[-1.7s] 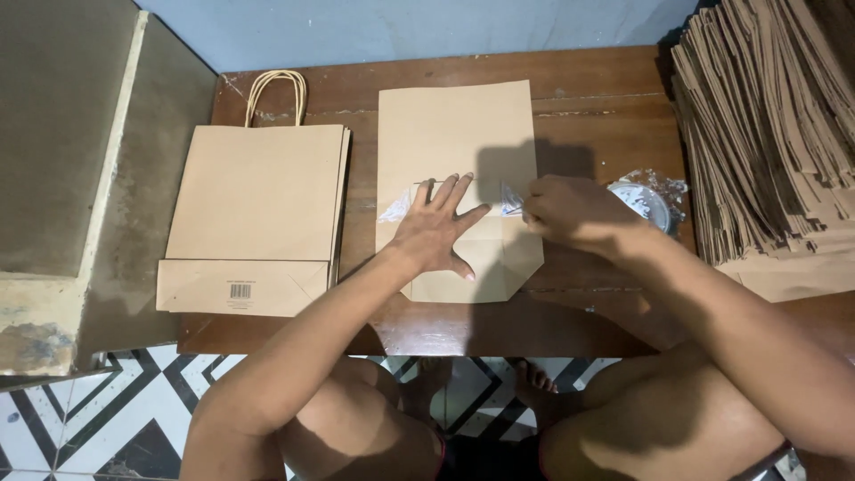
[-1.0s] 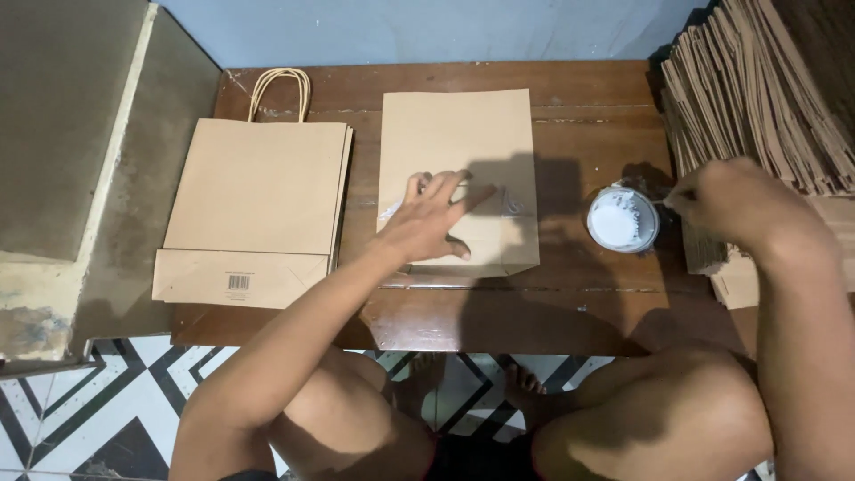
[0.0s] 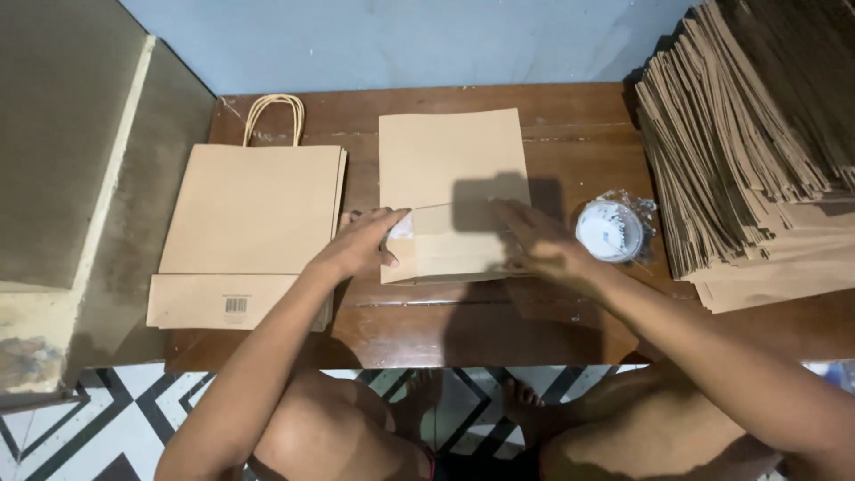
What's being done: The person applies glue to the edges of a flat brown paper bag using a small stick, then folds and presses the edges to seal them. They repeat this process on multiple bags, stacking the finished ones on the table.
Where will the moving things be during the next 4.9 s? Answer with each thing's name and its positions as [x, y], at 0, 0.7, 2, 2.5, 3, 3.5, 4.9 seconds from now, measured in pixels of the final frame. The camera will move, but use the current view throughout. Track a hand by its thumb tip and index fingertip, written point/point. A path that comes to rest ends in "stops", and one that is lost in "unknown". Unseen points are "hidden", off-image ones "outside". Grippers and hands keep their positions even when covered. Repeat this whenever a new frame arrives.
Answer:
flat brown paper bag without handles: [454, 196] [458, 206] stops
left hand: [394, 267]/[408, 217] [413, 281]/[445, 260] [434, 300]/[447, 260] [416, 292]/[420, 254] [416, 292]/[405, 256] [412, 296]/[398, 255] [406, 292]/[416, 278]
right hand: [500, 264]/[495, 201] [528, 264]/[508, 257] [481, 217]/[494, 189] stops

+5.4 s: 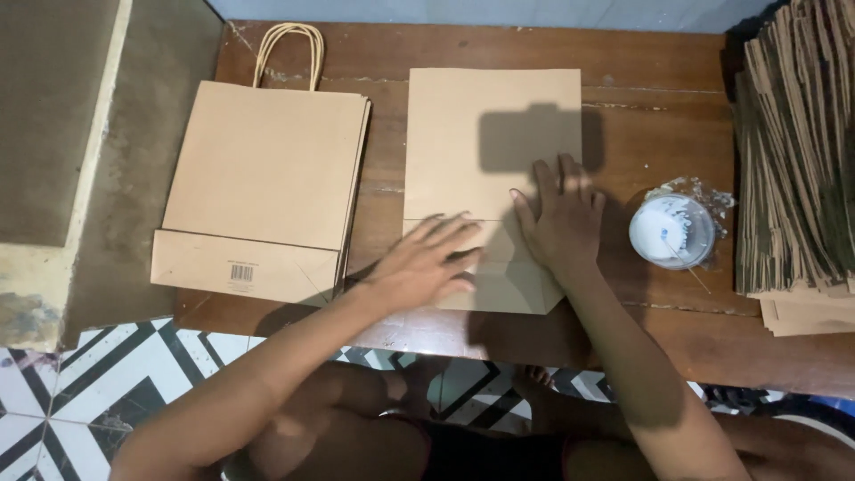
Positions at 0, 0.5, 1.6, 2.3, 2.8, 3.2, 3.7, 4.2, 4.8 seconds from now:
flat brown paper bag without handles: [492, 190] [493, 191] [493, 183] [491, 189] [497, 189] [497, 189] [483, 167] [498, 160] [498, 164]
thin wooden glue stick: [699, 281] [699, 281] [699, 281] [699, 281] [699, 281] [699, 281] hidden hidden [703, 230]
left hand: [471, 291]/[478, 260] [491, 295]/[508, 256] [454, 287]/[469, 256] [449, 287]/[464, 258] [448, 273]/[457, 259] [458, 266]/[465, 222] [471, 243]/[479, 198] [516, 243]/[527, 215] [534, 289]/[530, 248]
right hand: [515, 194]/[539, 164] [520, 193]/[539, 163] [519, 203]/[543, 175] [519, 205]/[542, 175] [538, 199]/[544, 177] [662, 245]/[670, 233] [678, 326]/[678, 272] [655, 289]/[642, 270] [711, 239]/[702, 228]

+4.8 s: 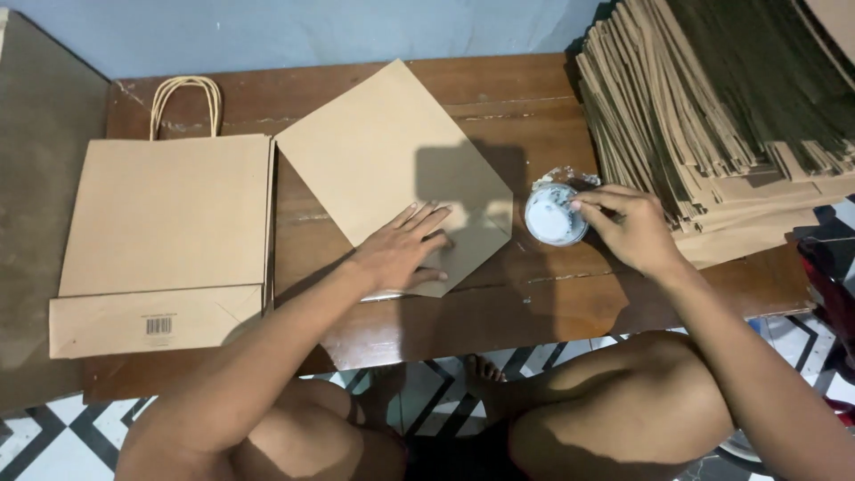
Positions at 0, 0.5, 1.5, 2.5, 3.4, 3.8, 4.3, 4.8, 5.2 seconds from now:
thin wooden glue stick: [572, 204] [574, 220] [519, 249] [452, 297] [481, 287] [438, 308] hidden hidden hidden
left hand: [451, 282]/[443, 248] [450, 280]/[437, 250] [434, 295]/[437, 246] [411, 313]/[436, 256] [402, 314]/[433, 257] [404, 317]/[423, 257] [406, 319]/[419, 264] [404, 319]/[419, 263] [409, 316]/[432, 259]
right hand: [578, 210]/[568, 202] [588, 228]/[581, 222] [552, 268]/[545, 256] [468, 308]/[471, 303] [495, 310]/[492, 311] [478, 337]/[463, 317] [505, 280]/[515, 280] [504, 284]/[516, 296] [487, 321]/[489, 306]

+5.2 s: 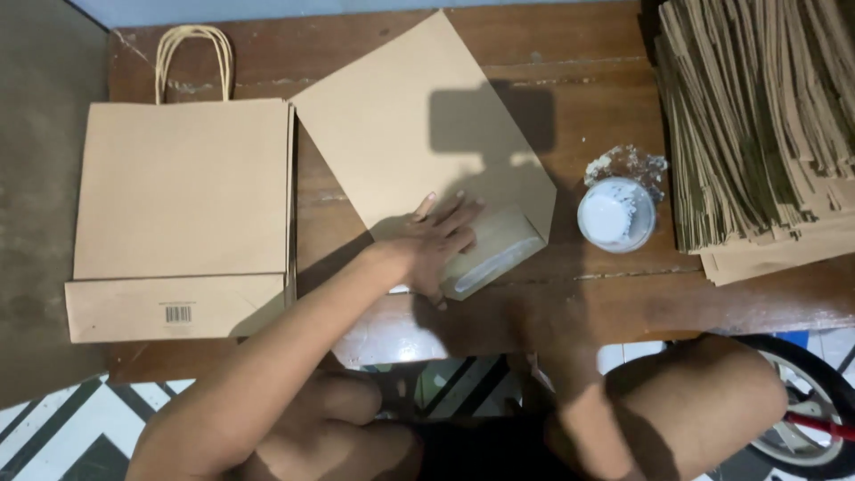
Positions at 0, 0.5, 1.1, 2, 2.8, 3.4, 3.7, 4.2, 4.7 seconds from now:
thin wooden glue stick: hidden hidden [531, 272] [553, 248] [515, 285] [487, 302] [475, 310] [521, 272] hidden
left hand: [444, 312]/[471, 247] [437, 294]/[437, 281] [442, 307]/[447, 273] [443, 308]/[446, 273] [437, 300]/[435, 282] [443, 305]/[433, 281] [451, 295]/[434, 278] [436, 291]/[433, 278] [440, 293]/[436, 276]
right hand: [529, 319]/[532, 303] [528, 323]/[522, 310] [527, 337]/[537, 305] [573, 292]/[569, 276] [565, 310]/[542, 295] [530, 340]/[517, 317] [524, 335]/[503, 320] [543, 300]/[537, 298] [563, 310]/[536, 304]

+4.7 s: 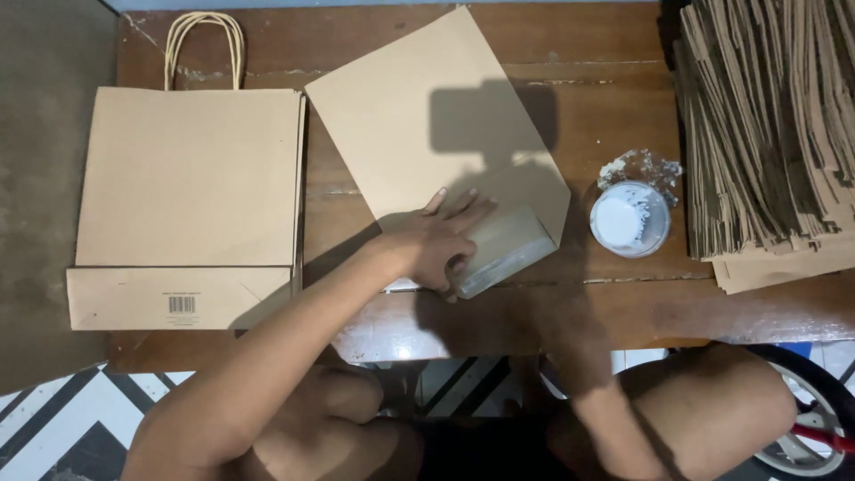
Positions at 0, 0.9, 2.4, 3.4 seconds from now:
flat brown paper bag without handles: [442, 151] [439, 151] [442, 165] [432, 187]
thin wooden glue stick: hidden hidden [672, 231] [678, 206]
left hand: [446, 292]/[444, 275] [451, 302]/[443, 280] [458, 282]/[451, 272] [477, 287]/[496, 262]
right hand: [567, 315]/[540, 307] [559, 303]/[551, 297] [682, 250]/[689, 242] [707, 216]/[704, 200]

